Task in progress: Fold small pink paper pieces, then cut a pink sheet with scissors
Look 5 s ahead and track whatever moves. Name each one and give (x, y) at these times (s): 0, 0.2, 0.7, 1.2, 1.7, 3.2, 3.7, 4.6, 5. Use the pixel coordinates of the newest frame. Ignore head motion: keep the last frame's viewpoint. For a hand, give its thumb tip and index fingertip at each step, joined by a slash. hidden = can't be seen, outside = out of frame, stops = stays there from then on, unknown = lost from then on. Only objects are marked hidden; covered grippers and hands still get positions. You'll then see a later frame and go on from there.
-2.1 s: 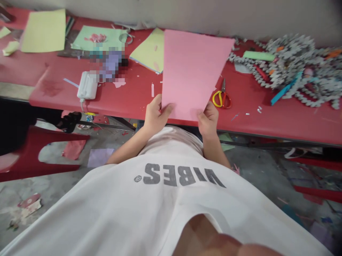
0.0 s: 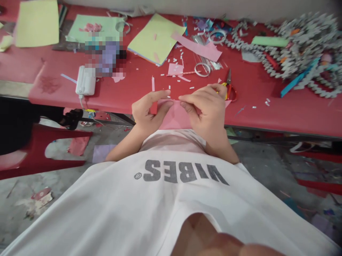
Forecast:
large pink paper sheet: (177, 115) (178, 114) (181, 110) (182, 108) (180, 107) (190, 62) (189, 58) (204, 53) (249, 61)
left hand: (171, 108)/(167, 95) (172, 106)/(170, 100) (153, 100)/(150, 92) (146, 106)/(140, 97) (145, 105)/(146, 96) (153, 83)/(155, 70) (150, 79)/(150, 69) (147, 84)/(141, 69) (187, 113)/(183, 108)
right hand: (181, 101)/(177, 103) (183, 102)/(179, 101) (210, 101)/(211, 95) (219, 100)/(232, 84) (215, 98)/(208, 92) (180, 92)/(182, 93) (172, 99)/(174, 98) (175, 106)/(176, 109) (186, 101)/(184, 104)

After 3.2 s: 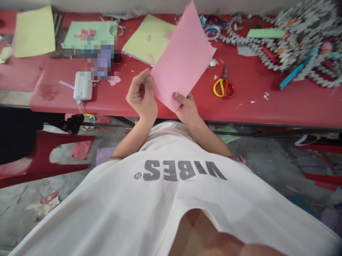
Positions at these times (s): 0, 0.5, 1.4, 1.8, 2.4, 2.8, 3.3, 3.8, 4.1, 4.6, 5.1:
large pink paper sheet: (182, 60) (180, 56) (193, 50) (240, 55) (222, 50) (193, 58) (176, 75) (182, 85) (184, 88) (182, 92) (183, 95)
left hand: (146, 84)/(147, 71) (142, 81)/(142, 71) (139, 86)/(131, 71) (182, 112)/(178, 107) (176, 106)/(172, 111) (166, 109)/(162, 114) (170, 127)/(162, 126) (143, 98)/(161, 100) (168, 81)/(168, 78) (169, 85)/(167, 85) (167, 88)/(168, 87)
right hand: (174, 92)/(176, 92) (166, 98)/(169, 98) (169, 105)/(171, 108) (180, 100)/(180, 103) (189, 95)/(189, 99) (213, 79)/(211, 93) (221, 76)/(209, 84) (224, 73)/(216, 87) (222, 69)/(212, 76) (225, 75)/(208, 77) (218, 77)/(206, 77)

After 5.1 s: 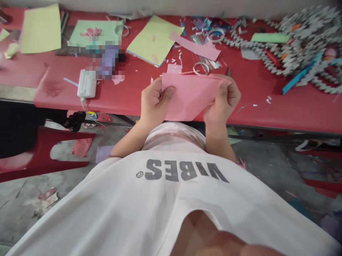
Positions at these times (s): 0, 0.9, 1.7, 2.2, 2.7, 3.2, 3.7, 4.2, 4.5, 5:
large pink paper sheet: (187, 95) (187, 98) (186, 99) (182, 99) (182, 99) (176, 96) (177, 98) (178, 105) (177, 103) (180, 105)
left hand: (173, 89)/(172, 87) (173, 85)/(171, 89) (166, 89)/(164, 91) (162, 92)/(159, 96) (162, 94)/(156, 97) (157, 99)/(146, 97) (160, 98)/(152, 99) (159, 95)/(155, 97) (157, 95)/(153, 96) (156, 98)/(153, 99)
right hand: (223, 79)/(211, 79) (205, 90)/(205, 88) (216, 91)/(213, 89) (216, 90)/(216, 88) (212, 92)/(209, 87) (192, 99)/(194, 96) (195, 100)/(198, 93) (211, 95)/(204, 104) (217, 98)/(208, 81) (202, 95)/(197, 94)

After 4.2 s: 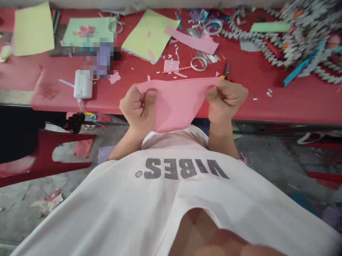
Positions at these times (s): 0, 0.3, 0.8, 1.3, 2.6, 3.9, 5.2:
large pink paper sheet: (175, 102) (174, 100) (177, 102) (171, 102) (153, 81) (175, 87) (172, 101)
left hand: (155, 92)/(151, 95) (152, 92)/(149, 94) (152, 96)/(149, 97) (148, 92)/(144, 96) (118, 77)/(122, 91) (157, 94)/(158, 93) (171, 105)/(167, 99)
right hand: (209, 90)/(202, 100) (215, 93)/(205, 75) (199, 91)/(195, 89) (189, 96)/(191, 99) (176, 101)/(181, 107) (192, 95)/(188, 89) (182, 104)/(179, 97)

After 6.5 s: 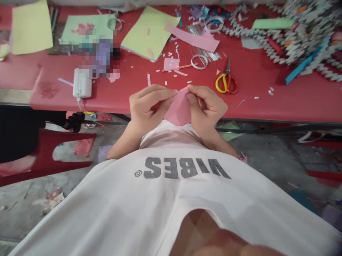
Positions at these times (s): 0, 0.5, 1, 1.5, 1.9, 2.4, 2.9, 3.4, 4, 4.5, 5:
large pink paper sheet: (179, 108) (178, 108) (178, 111) (178, 115) (178, 115) (177, 115) (184, 110) (182, 108) (181, 107) (174, 111) (172, 111)
left hand: (175, 99)/(178, 96) (173, 98)/(175, 94) (175, 101)/(173, 102) (176, 103)/(173, 105) (177, 102)/(173, 105) (178, 103)/(172, 106) (173, 103)/(171, 102) (163, 99)/(162, 95) (162, 96)/(162, 94) (172, 102)/(169, 100) (171, 99)/(167, 102)
right hand: (188, 94)/(184, 88) (185, 95)/(183, 87) (183, 101)/(179, 98) (182, 106)/(178, 104) (183, 104)/(178, 101) (183, 105)/(176, 101) (200, 95)/(194, 99) (207, 101)/(199, 100) (205, 97)/(197, 92) (177, 104)/(174, 99) (175, 100)/(169, 98)

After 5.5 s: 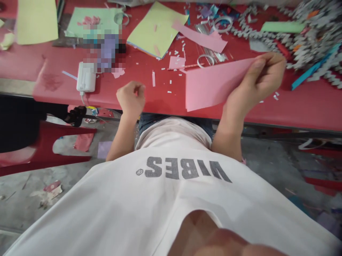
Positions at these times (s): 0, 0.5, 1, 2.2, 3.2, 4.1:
large pink paper sheet: (215, 84) (179, 78) (184, 98) (180, 98) stops
left hand: (149, 86)/(145, 90) (171, 90)/(173, 90) (175, 100)/(176, 96) (172, 97)/(174, 89) (167, 100)/(169, 97) (171, 96)/(175, 92)
right hand: (255, 60)/(245, 64) (199, 85)/(201, 86) (195, 100)/(193, 92) (186, 102)/(187, 93) (183, 98)/(185, 93) (184, 98)/(186, 91)

